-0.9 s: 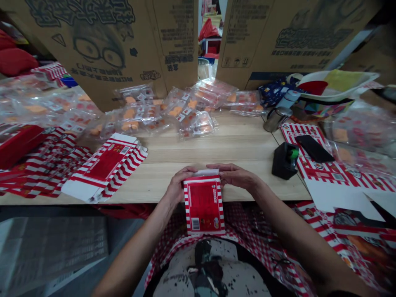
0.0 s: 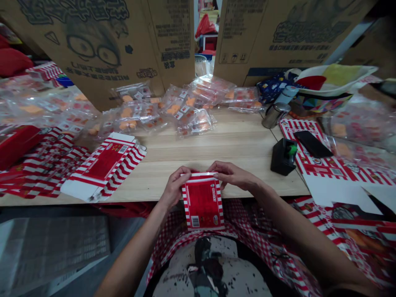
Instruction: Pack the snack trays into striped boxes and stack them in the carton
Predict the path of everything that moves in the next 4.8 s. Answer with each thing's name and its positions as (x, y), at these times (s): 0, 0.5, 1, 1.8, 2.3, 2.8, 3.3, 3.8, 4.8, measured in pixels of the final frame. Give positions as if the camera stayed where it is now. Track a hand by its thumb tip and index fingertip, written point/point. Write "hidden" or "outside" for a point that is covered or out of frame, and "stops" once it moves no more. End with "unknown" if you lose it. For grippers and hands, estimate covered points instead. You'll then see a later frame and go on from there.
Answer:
red-and-white striped snack box: (203, 202) (203, 204) (203, 204) (204, 191) (221, 160) (225, 161) (224, 161) (221, 160) (188, 160)
left hand: (189, 174)/(191, 177) (189, 178)/(193, 177) (186, 179)/(193, 174) (200, 173)/(207, 168) (224, 149)/(228, 145) (231, 156)/(233, 155) (225, 156)/(226, 149) (229, 153)/(230, 153) (202, 186)/(202, 175)
right hand: (214, 176)/(210, 176) (211, 178)/(212, 179) (212, 182)/(210, 183) (231, 169)/(225, 163) (292, 156)/(289, 159) (289, 171)/(291, 177) (237, 159)/(237, 135) (228, 155)/(233, 136) (198, 169)/(193, 159)

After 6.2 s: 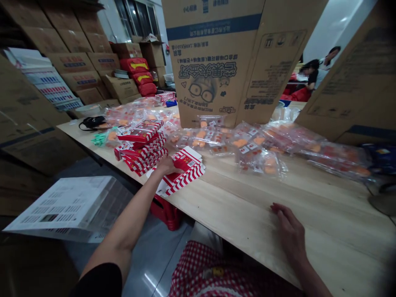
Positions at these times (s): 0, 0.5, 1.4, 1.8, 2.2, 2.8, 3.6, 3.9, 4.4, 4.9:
red-and-white striped snack box: (176, 168) (179, 172) (279, 227) (293, 220) (289, 208) (270, 254) (284, 287) outside outside outside
left hand: (185, 173)/(172, 158) (185, 171)/(171, 159) (264, 209)/(265, 206) (284, 211)/(287, 208) (266, 211)/(263, 215) (259, 197)/(256, 202) (273, 221)/(272, 209) (264, 230)/(262, 226) (293, 253)/(276, 228) (292, 249)/(283, 232)
right hand: (279, 212)/(274, 207) (277, 213)/(271, 209) (300, 206)/(292, 207) (330, 196)/(305, 201) (333, 190)/(315, 186) (293, 215)/(296, 223) (309, 248)/(293, 224) (306, 264)/(297, 255) (330, 288)/(307, 259) (317, 264)/(298, 230)

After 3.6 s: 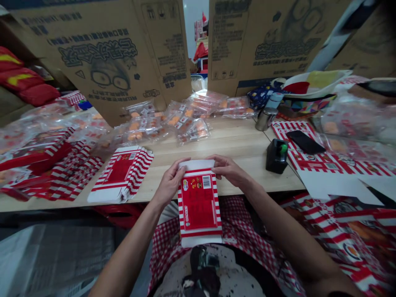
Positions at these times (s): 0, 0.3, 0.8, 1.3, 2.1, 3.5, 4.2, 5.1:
red-and-white striped snack box: (199, 203) (200, 215) (199, 223) (206, 219) (212, 208) (197, 204) (205, 139) (211, 142)
left hand: (186, 168)/(190, 161) (184, 178)/(187, 177) (192, 179)/(189, 171) (195, 178)/(195, 171) (196, 174)/(196, 176) (194, 175)/(196, 175) (192, 140)/(190, 137) (202, 141)/(204, 138)
right hand: (211, 172)/(204, 164) (208, 182)/(206, 181) (211, 185)/(205, 178) (213, 178)/(202, 165) (214, 178)/(216, 183) (210, 171)/(215, 176) unknown

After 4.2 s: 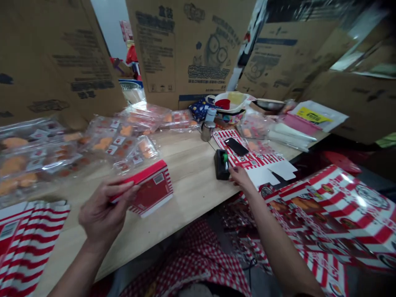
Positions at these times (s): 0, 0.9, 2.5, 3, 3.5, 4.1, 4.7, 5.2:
red-and-white striped snack box: (148, 189) (158, 187) (128, 202) (128, 212) (105, 238) (141, 244) (146, 270) (150, 269)
clear-wrapped snack tray: (136, 154) (136, 154) (136, 154) (130, 160) (168, 158) (183, 158) (149, 177) (149, 175)
left hand: (130, 190)/(125, 189) (147, 186)/(148, 182) (92, 204)/(86, 207) (140, 188)/(138, 188) (122, 198)/(123, 197) (124, 202)/(128, 206) (126, 221)/(135, 225) (128, 222)/(137, 221)

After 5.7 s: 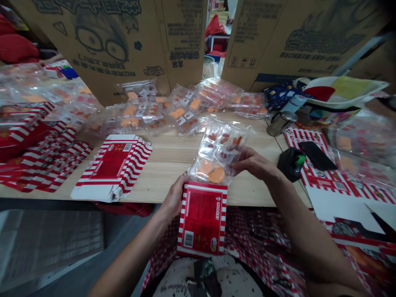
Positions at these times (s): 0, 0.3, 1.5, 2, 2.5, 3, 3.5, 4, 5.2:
red-and-white striped snack box: (203, 217) (203, 218) (204, 218) (203, 151) (203, 148) (203, 145) (200, 146) (201, 148) (198, 153)
clear-wrapped snack tray: (218, 153) (214, 153) (202, 184) hidden hidden hidden hidden hidden hidden
left hand: (192, 177)/(197, 178) (186, 179)/(188, 172) (187, 171)/(194, 178) (186, 138)/(187, 148) (186, 139)/(189, 139) (184, 135)/(184, 137) (190, 132)/(193, 128) (199, 140)/(195, 129) (193, 134)/(196, 131)
right hand: (230, 167)/(223, 154) (228, 168)/(219, 156) (215, 186)/(205, 185) (223, 159)/(219, 141) (219, 152)/(217, 152) (221, 144)/(216, 134) (219, 134)/(216, 126) (218, 139)/(212, 133) (214, 135)/(201, 128)

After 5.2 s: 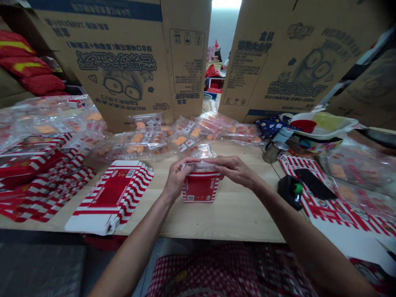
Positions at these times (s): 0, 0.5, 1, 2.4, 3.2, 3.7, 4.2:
red-and-white striped snack box: (201, 183) (204, 184) (203, 185) (208, 192) (219, 191) (231, 195) (230, 192)
left hand: (196, 165)/(199, 162) (191, 177)/(200, 161) (199, 175)/(193, 180) (209, 185)/(215, 181) (223, 181)/(220, 177) (233, 191)/(233, 188) (224, 189)/(229, 189)
right hand: (215, 167)/(203, 160) (219, 168)/(214, 166) (224, 177)/(224, 179) (226, 186)/(222, 178) (295, 197)/(301, 192) (299, 203)/(302, 206) unknown

